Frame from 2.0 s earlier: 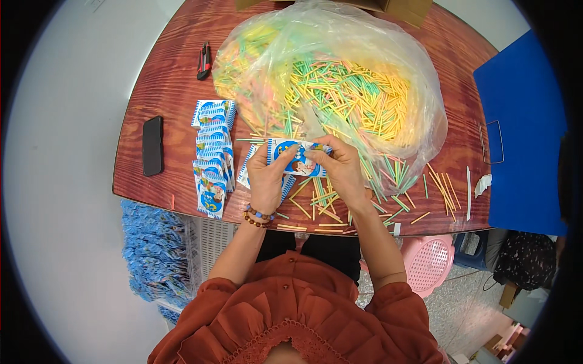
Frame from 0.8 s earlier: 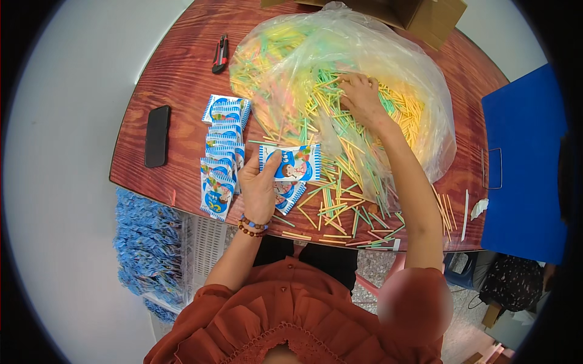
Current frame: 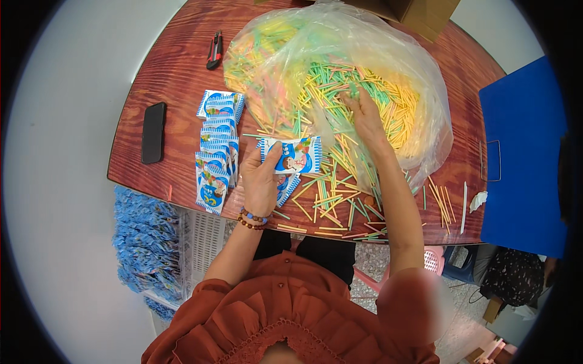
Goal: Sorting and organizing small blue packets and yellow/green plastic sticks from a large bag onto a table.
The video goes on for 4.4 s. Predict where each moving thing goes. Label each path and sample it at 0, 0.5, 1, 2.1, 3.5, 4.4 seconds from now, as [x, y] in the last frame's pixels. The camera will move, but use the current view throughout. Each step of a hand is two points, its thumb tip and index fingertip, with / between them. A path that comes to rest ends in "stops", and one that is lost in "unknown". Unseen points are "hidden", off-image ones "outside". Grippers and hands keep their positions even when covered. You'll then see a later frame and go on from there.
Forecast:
blue and white packet: [291, 156] [298, 149] [294, 148] [218, 170] hidden hidden
batch of filled blue and white packets: [217, 159] [217, 159] [217, 159] [216, 151] [221, 167] [154, 276]
bunch of green and yellow sticks: [353, 91] [365, 144] [319, 144] hidden hidden hidden
left hand: [275, 145]/[282, 143] [276, 141]/[286, 145] [272, 140]/[287, 136] [243, 182]/[192, 163] [237, 179]/[199, 162] [170, 273]/[150, 277]
right hand: [350, 97]/[352, 84] [359, 139]/[351, 133] [313, 142]/[311, 114] [219, 149]/[222, 138] [214, 191]/[213, 158] [156, 283]/[149, 271]

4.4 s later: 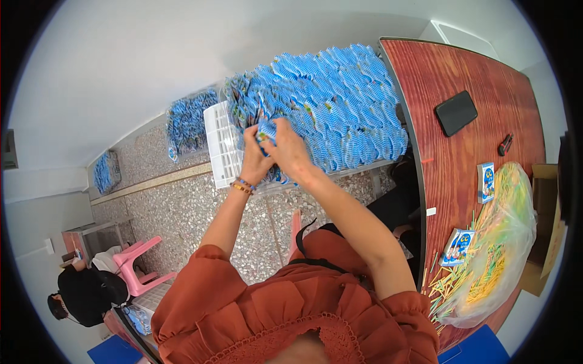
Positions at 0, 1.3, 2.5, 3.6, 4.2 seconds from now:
blue and white packet: [458, 247] [458, 247] [452, 241] [463, 245] [467, 259]
left hand: [280, 150]/[257, 124] [276, 141]/[259, 138] [250, 137]/[245, 130] [467, 246]/[474, 237] [473, 260]/[474, 258]
right hand: [264, 142]/[275, 126] [368, 143]/[372, 127] [458, 252]/[458, 258] [470, 261]/[470, 258] [466, 269]/[466, 269]

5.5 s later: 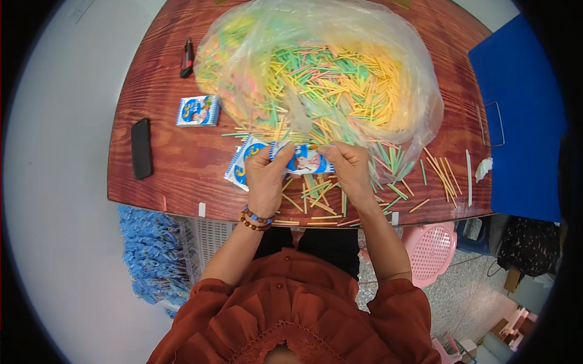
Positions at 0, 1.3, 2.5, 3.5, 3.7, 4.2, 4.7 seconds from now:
blue and white packet: [303, 158] [290, 155] [285, 149] [277, 141] [278, 138] [242, 128] [204, 124]
bunch of yellow and green sticks: hidden [391, 71] [385, 79] [321, 119] [319, 121] hidden hidden
left hand: [289, 147]/[294, 148] [272, 145]/[276, 146] [267, 141]/[274, 141] [256, 136]/[269, 137] [253, 138]/[268, 132] [231, 132]/[243, 119] [180, 155]/[177, 142]
right hand: [325, 148]/[319, 156] [386, 71]/[379, 69] [379, 89]/[380, 83] [322, 114]/[313, 101] [316, 115]/[307, 105] [248, 137]/[247, 84] [206, 117]/[205, 118]

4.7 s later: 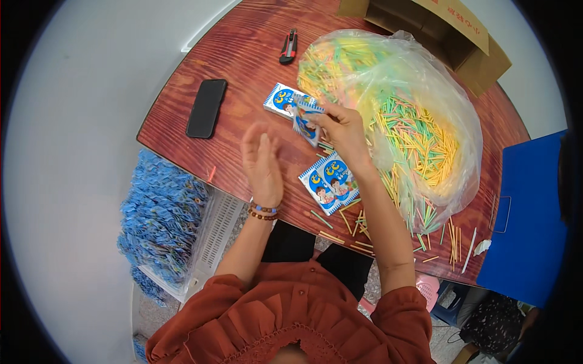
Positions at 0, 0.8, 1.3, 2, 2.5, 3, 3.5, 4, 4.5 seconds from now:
blue and white packet: [308, 120] [291, 120] stops
blue and white packet: [339, 177] [342, 177] [356, 179] [368, 186] [358, 182] [361, 180] [368, 169] [362, 162] [372, 145]
bunch of yellow sticks: hidden hidden hidden hidden hidden [445, 166] [430, 174] [398, 160] hidden
left hand: [270, 136]/[268, 121] [310, 149]/[303, 135] [343, 163]/[344, 161] [346, 163]/[350, 168] [339, 163]/[343, 165] [341, 161]/[346, 163] [347, 151]/[354, 156] [344, 146]/[351, 151] [346, 137]/[355, 135]
right hand: [312, 115]/[309, 115] [351, 177]/[358, 173] [360, 178]/[359, 178] [427, 178]/[426, 170] [429, 176]/[427, 168] [448, 157]/[441, 153] [425, 169]/[418, 150] [395, 160]/[393, 139] [385, 157]/[399, 133]

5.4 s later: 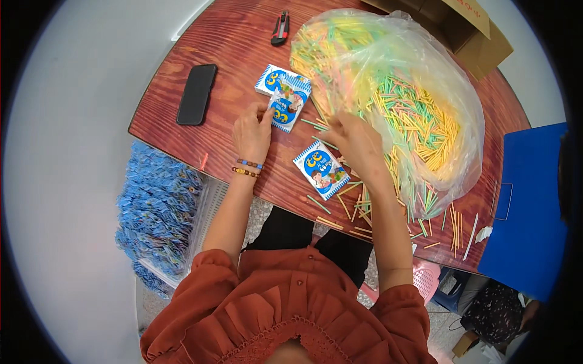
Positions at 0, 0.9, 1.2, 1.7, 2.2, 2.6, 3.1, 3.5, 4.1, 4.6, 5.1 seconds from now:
blue and white packet: [322, 169] [325, 167] [329, 165] [333, 155] [358, 157] [372, 165] [373, 164] [378, 167] [372, 163] [376, 150] [365, 148]
bunch of yellow sticks: hidden hidden hidden hidden hidden hidden hidden hidden [440, 160] [439, 140] [414, 142]
left hand: [274, 110]/[268, 109] [266, 104]/[259, 105] [267, 109]/[261, 105] [321, 143]/[312, 139] [345, 146]/[347, 142] [357, 151]/[360, 149] [351, 147]/[353, 158] [353, 149]/[358, 156] [348, 146]/[355, 148] [349, 136]/[358, 141] [338, 135]/[351, 136]
right hand: [324, 130]/[335, 121] [331, 163]/[342, 159] [341, 153]/[346, 154] [341, 157]/[343, 151] [363, 156]/[360, 153] [375, 160]/[371, 163] [412, 164]/[408, 164] [433, 166]/[431, 163] [444, 150]/[441, 146] [444, 138]/[438, 126] [414, 138]/[408, 125]

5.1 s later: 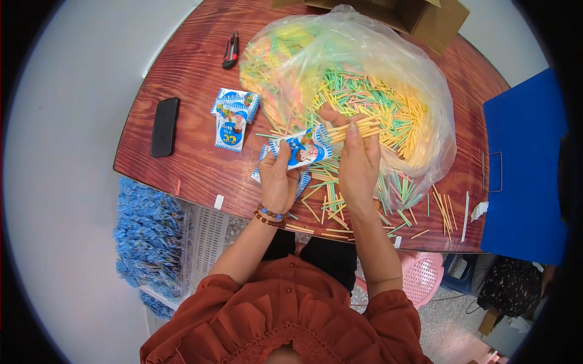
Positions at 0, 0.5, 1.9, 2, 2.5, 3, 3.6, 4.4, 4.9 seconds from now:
blue and white packet: [303, 148] [301, 145] [289, 131] [288, 131] [285, 131] [276, 129] [249, 123] [225, 127] [229, 131]
bunch of yellow sticks: [354, 129] [338, 130] hidden hidden hidden hidden hidden hidden hidden
a few yellow sticks: hidden hidden hidden hidden [353, 97] [304, 111] [272, 118] hidden hidden
left hand: [282, 142]/[296, 140] [280, 143]/[293, 134] [271, 129]/[285, 121] [270, 129]/[284, 122] [266, 131]/[280, 122] [255, 131]/[267, 121] [228, 127]/[243, 114] [199, 137]/[201, 133] [231, 143]/[217, 131]
right hand: [353, 125]/[344, 114] [335, 128]/[323, 118] [357, 110]/[356, 100] [353, 110]/[355, 107] [356, 98]/[354, 94] [302, 115]/[303, 112] [271, 129]/[270, 108] [234, 111]/[234, 111] [287, 163]/[296, 148]

